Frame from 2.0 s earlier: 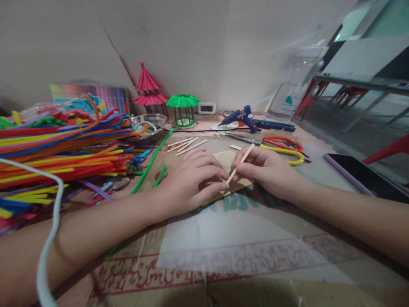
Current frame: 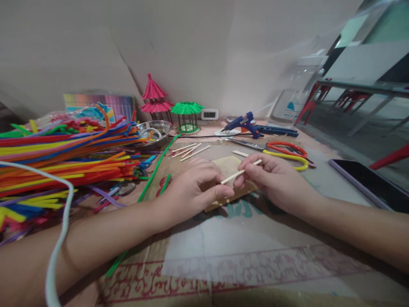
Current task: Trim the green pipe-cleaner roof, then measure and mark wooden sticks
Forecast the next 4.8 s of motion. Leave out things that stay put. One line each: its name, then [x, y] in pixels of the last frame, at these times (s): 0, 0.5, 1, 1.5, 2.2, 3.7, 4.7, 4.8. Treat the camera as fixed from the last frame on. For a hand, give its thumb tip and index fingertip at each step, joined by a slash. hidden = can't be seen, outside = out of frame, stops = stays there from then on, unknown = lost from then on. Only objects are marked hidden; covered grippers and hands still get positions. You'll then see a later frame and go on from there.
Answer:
short wooden stick: [242, 172] [242, 172] [224, 162] [234, 163] [241, 173] [241, 175] [240, 173] [238, 179]
left hand: [233, 189]/[226, 195] [238, 197]/[235, 203] [227, 174]/[233, 191] [230, 183]/[231, 196] [221, 197]/[226, 183] [220, 197]/[226, 184] [227, 191]/[226, 188] [226, 190]/[226, 190]
right hand: [243, 165]/[242, 171] [237, 175]/[237, 163] [234, 177]/[230, 173] [235, 181]/[229, 177] [237, 176]/[239, 185] [235, 175]/[237, 185] [237, 172]/[241, 173] [233, 180]/[240, 179]

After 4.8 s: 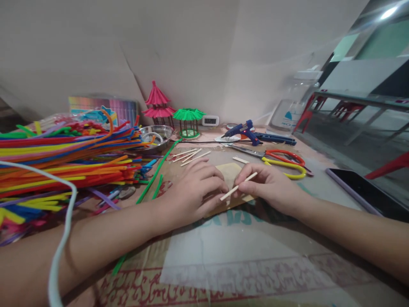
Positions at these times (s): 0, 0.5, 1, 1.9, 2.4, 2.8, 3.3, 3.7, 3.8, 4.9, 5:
short wooden stick: [238, 186] [226, 192] [229, 181] [201, 156] stops
short wooden stick: [246, 161] [246, 161] [246, 161] [246, 161] [246, 161] [250, 160] [251, 150] [246, 170] [245, 171] [241, 183] [238, 177]
left hand: [226, 196]/[226, 196] [233, 196]/[225, 198] [223, 182]/[218, 187] [193, 161]/[193, 160] [192, 162]/[194, 161] [195, 164]/[199, 166] [214, 184]/[216, 181] [218, 193]/[222, 184] [218, 197]/[224, 186] stops
right hand: [234, 187]/[240, 186] [229, 202]/[230, 215] [240, 177]/[233, 173] [250, 162]/[250, 166] [252, 165]/[253, 170] [253, 160]/[249, 164] [251, 164]/[244, 163] [244, 172]/[244, 180] [243, 173]/[244, 180] [240, 182]/[239, 191] [240, 180]/[238, 188]

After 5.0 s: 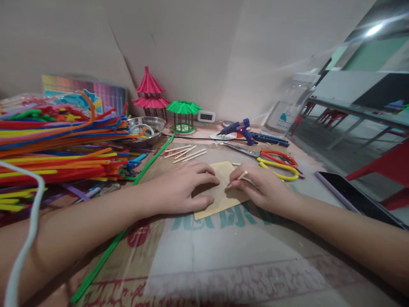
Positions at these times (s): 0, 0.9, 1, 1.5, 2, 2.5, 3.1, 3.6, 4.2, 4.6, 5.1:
short wooden stick: [238, 179] [241, 177] [241, 185] [241, 180] [238, 179] [239, 188] [239, 186] [240, 181] [239, 182] [239, 185] [244, 174]
right hand: [236, 182]/[233, 189] [235, 182]/[235, 190] [234, 184]/[235, 193] [235, 183]/[236, 192] [235, 182]/[234, 191] [234, 187]/[234, 197] [234, 184]/[234, 195] [234, 181]/[234, 193] [234, 182]/[234, 193] [234, 184]/[233, 195] [235, 180]/[237, 180]

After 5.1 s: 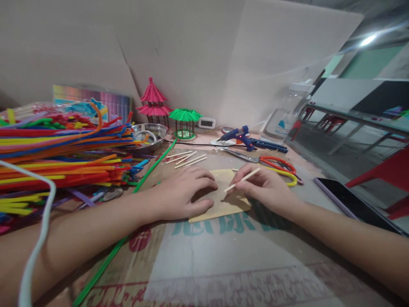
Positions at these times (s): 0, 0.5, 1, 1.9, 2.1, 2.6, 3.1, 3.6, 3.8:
short wooden stick: [242, 180] [240, 189] [226, 196] [220, 177] [194, 161] [196, 162] stops
short wooden stick: [246, 172] [246, 172] [246, 172] [246, 172] [246, 172] [244, 171] [240, 169] [251, 179] [249, 176]
left hand: [211, 203]/[218, 192] [226, 209]/[217, 199] [226, 199]/[217, 195] [208, 180]/[203, 182] [187, 159]/[181, 164] [198, 171]/[198, 170] [212, 202]/[216, 195] stops
right hand: [234, 185]/[236, 186] [231, 194]/[235, 194] [231, 197]/[228, 203] [239, 177]/[232, 174] [251, 160]/[245, 157] [244, 169]/[244, 172] [241, 173]/[233, 173] [246, 168]/[247, 180] [245, 167]/[246, 177]

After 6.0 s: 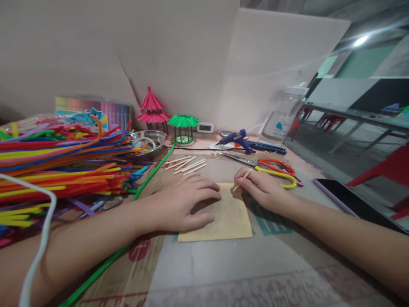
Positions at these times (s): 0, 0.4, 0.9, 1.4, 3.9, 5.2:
short wooden stick: [241, 181] [240, 183] [238, 181] [237, 177] [300, 201] [235, 186]
right hand: [235, 177]/[237, 187] [232, 180]/[236, 191] [231, 180]/[237, 190] [231, 177]/[236, 188] [255, 187]/[252, 200] [233, 184]/[234, 196]

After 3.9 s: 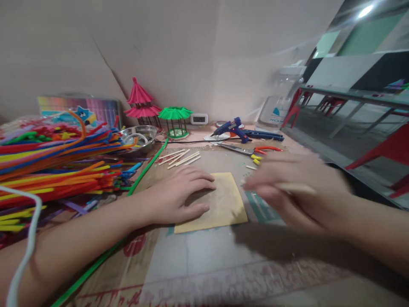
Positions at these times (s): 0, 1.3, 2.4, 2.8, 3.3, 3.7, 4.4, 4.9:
short wooden stick: [291, 188] [231, 176] [233, 176] [233, 179] [239, 174] [240, 172] [235, 174] [230, 190]
tan sandpaper square: [213, 202] [211, 205] [212, 204] [211, 208] [212, 211] [212, 210] [211, 206] [209, 205]
left hand: [209, 208]/[217, 192] [211, 213]/[218, 193] [210, 211]/[217, 193] [211, 213]/[218, 194] [213, 211]/[218, 194] [213, 210]/[218, 194] [211, 210]/[217, 193] [215, 202]/[209, 200]
right hand: [245, 177]/[245, 190] [227, 174]/[230, 186] [226, 177]/[229, 189] [225, 179]/[229, 192] [234, 179]/[236, 186] [233, 178]/[235, 187] [230, 175]/[232, 181] [226, 193]/[221, 193]

